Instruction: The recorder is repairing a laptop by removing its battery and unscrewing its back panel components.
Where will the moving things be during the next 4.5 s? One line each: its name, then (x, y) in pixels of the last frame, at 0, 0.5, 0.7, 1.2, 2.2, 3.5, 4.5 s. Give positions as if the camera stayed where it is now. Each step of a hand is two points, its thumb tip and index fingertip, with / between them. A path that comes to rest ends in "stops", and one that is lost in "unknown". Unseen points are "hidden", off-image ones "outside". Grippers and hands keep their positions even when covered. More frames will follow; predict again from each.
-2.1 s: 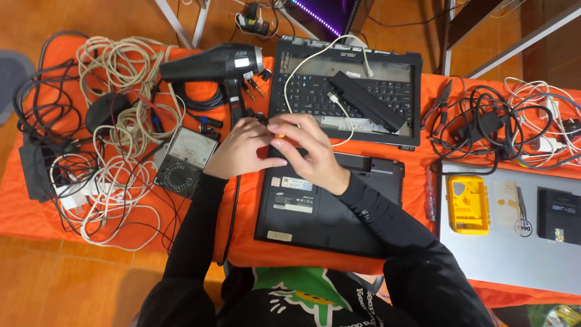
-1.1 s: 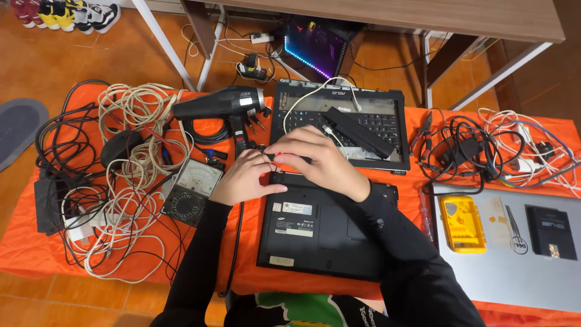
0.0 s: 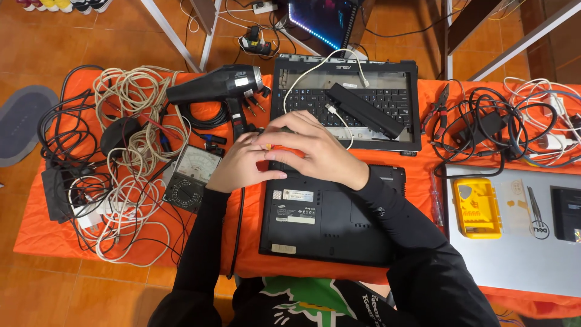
small yellow and red screwdriver: (271, 149) (277, 148) (279, 149) (278, 157) (275, 162) (276, 154) (276, 151)
right hand: (271, 156)/(259, 142) (283, 152)/(267, 136) (279, 163)/(267, 141) (281, 162)/(266, 153) (275, 169)/(260, 159) (280, 160)/(263, 152) (276, 158)/(265, 148)

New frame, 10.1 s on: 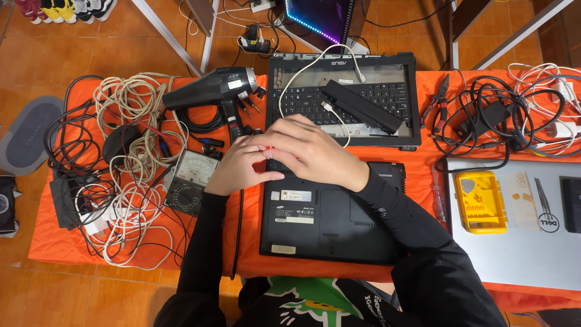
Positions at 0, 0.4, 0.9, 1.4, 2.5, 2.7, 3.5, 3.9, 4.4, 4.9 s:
right hand: (268, 154)/(253, 144) (271, 153)/(252, 139) (267, 154)/(252, 141) (267, 153)/(251, 141) (266, 155)/(251, 138) (267, 152)/(252, 138) (265, 154)/(252, 141) (266, 155)/(251, 139) (265, 152)/(251, 138) (263, 155)/(252, 132)

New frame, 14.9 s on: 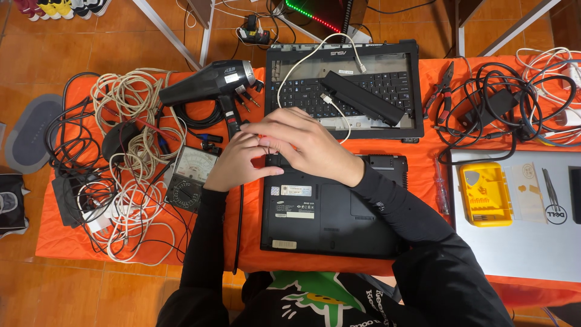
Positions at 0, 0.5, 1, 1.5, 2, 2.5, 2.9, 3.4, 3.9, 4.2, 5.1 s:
right hand: (267, 142)/(248, 127) (268, 143)/(249, 123) (267, 142)/(248, 126) (268, 141)/(250, 119) (269, 141)/(255, 123) (267, 144)/(251, 125) (269, 142)/(253, 121) (267, 145)/(252, 130) (269, 142)/(248, 128) (263, 150)/(251, 134) (263, 153)/(250, 140)

